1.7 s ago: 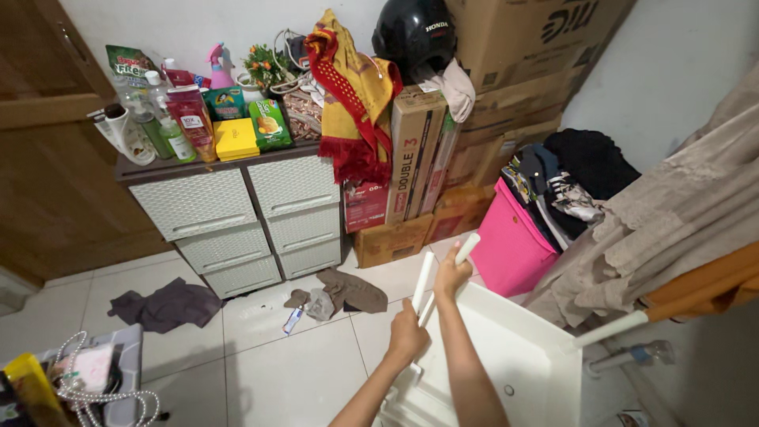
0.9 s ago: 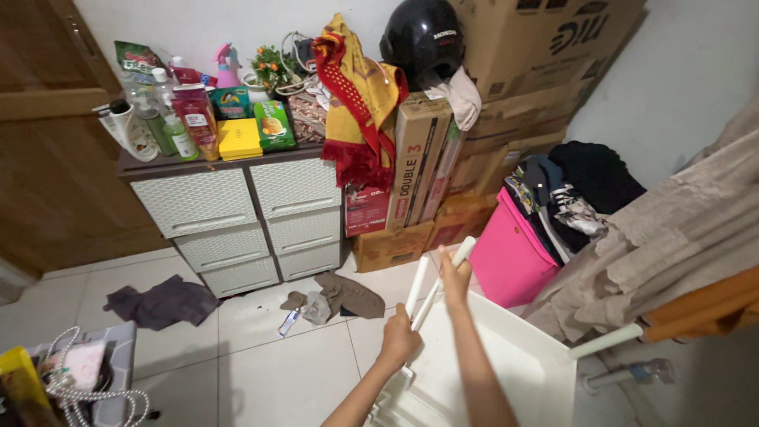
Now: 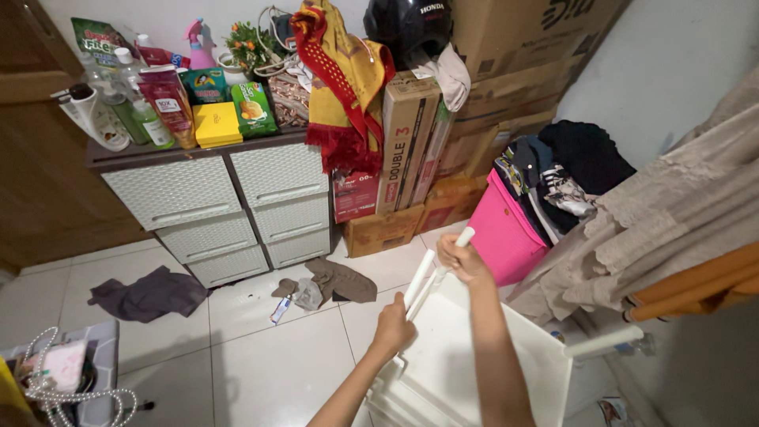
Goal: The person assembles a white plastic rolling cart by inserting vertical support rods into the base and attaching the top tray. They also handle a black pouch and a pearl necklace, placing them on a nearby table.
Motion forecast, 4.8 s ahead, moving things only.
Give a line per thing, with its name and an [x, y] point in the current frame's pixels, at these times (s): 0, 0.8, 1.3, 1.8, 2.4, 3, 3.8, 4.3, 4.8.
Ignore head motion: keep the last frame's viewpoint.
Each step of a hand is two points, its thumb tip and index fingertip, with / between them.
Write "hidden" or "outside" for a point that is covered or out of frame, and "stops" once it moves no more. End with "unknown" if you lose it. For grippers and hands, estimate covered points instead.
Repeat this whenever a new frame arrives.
white plastic rolling cart: [472, 359] [469, 362] [484, 369] [484, 369] [475, 387] [472, 412] [403, 366] [269, 347] [220, 325]
white plastic support rod: [416, 285] [417, 291] [443, 287] [480, 342] [161, 319] stops
white plastic support rod: [453, 251] [450, 248] [75, 258] stops
white plastic support rod: hidden hidden outside outside outside outside [508, 348] [372, 296] [328, 272]
left hand: [404, 321]/[402, 302] [401, 322]/[400, 301] [425, 307]/[413, 295] [445, 349]/[444, 318] outside outside [498, 365]/[500, 353] [376, 312]/[374, 300] [331, 294]/[324, 271]
right hand: [444, 237]/[453, 253] [441, 239]/[455, 256] [464, 263]/[468, 252] outside outside [591, 413]/outside [508, 330]/[513, 356] [362, 276]/[374, 299] [320, 257]/[322, 277]

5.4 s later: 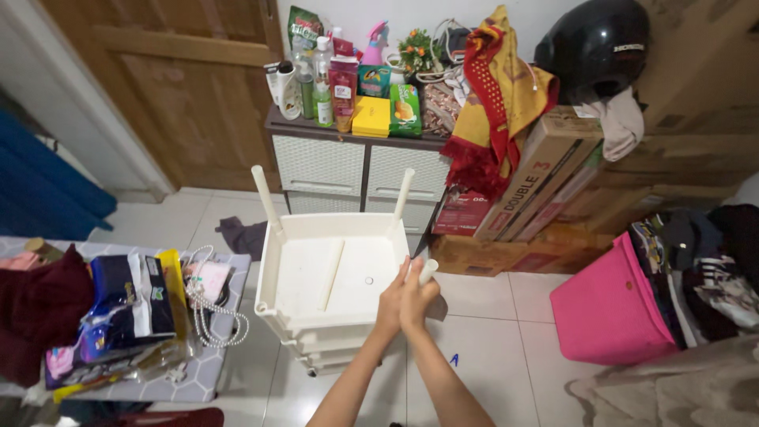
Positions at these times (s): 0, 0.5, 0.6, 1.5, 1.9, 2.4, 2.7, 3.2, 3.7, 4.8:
white plastic rolling cart: [334, 282] [330, 288] [329, 286] [321, 284] [324, 288] [320, 285] [320, 282] [318, 280] [318, 279] [325, 275]
white plastic support rod: [423, 276] [416, 278] [418, 275] [407, 277] [409, 282] [401, 274] [405, 277] [403, 277] [422, 224] hidden
left hand: [418, 292]/[413, 266] [412, 290]/[403, 263] [410, 291]/[404, 264] [409, 302]/[398, 266] [407, 295]/[395, 268] [405, 296]/[400, 272] [407, 294]/[401, 274] [399, 287]/[392, 261] [400, 298]/[402, 278] [370, 239]/[354, 216]
right hand: [416, 265]/[408, 281] [406, 265]/[403, 277] [409, 264]/[399, 280] [391, 269]/[402, 290] [393, 275]/[394, 284] [383, 277]/[390, 288] [391, 267]/[394, 289] [387, 274]/[394, 276] [416, 226]/[420, 239] [380, 191]/[400, 176]

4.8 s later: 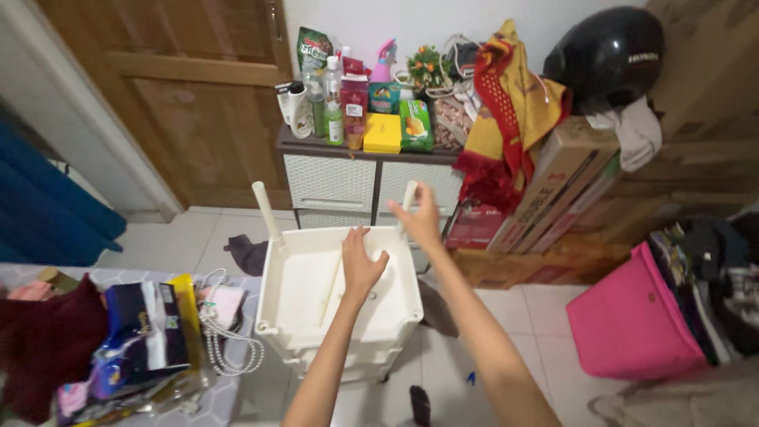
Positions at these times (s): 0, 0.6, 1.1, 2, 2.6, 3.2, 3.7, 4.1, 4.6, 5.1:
white plastic rolling cart: [339, 294] [334, 289] [324, 288] [333, 292] [341, 287] [341, 287] [341, 287] [332, 291] stops
white plastic support rod: [406, 205] [405, 196] [398, 201] [394, 210] [390, 209] [390, 209] [390, 209] [391, 209] [390, 213] [385, 215]
left hand: [384, 255]/[367, 232] [406, 239]/[390, 223] [396, 225]/[384, 220] [399, 242]/[394, 232] [400, 237]/[387, 217] [435, 204]/[416, 184] [397, 213]/[368, 204] [398, 229]/[385, 220] [397, 241]/[399, 229] [386, 227]/[370, 220]
right hand: [392, 206]/[412, 190] [385, 187]/[399, 207] [381, 187]/[384, 202] [382, 218]/[399, 223] [413, 184]/[383, 189] [445, 186]/[414, 155] [390, 183]/[399, 172] [382, 182]/[391, 204] [383, 204]/[403, 208] [376, 196]/[379, 216]

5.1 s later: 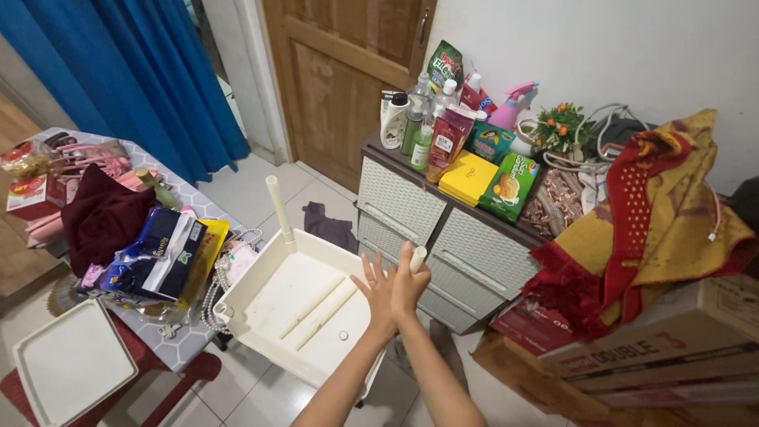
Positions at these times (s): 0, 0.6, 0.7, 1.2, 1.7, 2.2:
white plastic support rod: [413, 268] [409, 272] [408, 272] [405, 271] stops
left hand: [407, 280]/[395, 265] [400, 312]/[402, 279] [400, 312]/[397, 274] [410, 302]/[398, 262] [393, 320]/[395, 273] [400, 303]/[392, 279]
right hand: [405, 246]/[398, 268] [392, 275]/[412, 287] [394, 281]/[411, 290] [397, 253]/[390, 277] [384, 286]/[404, 294] [437, 228]/[408, 216]

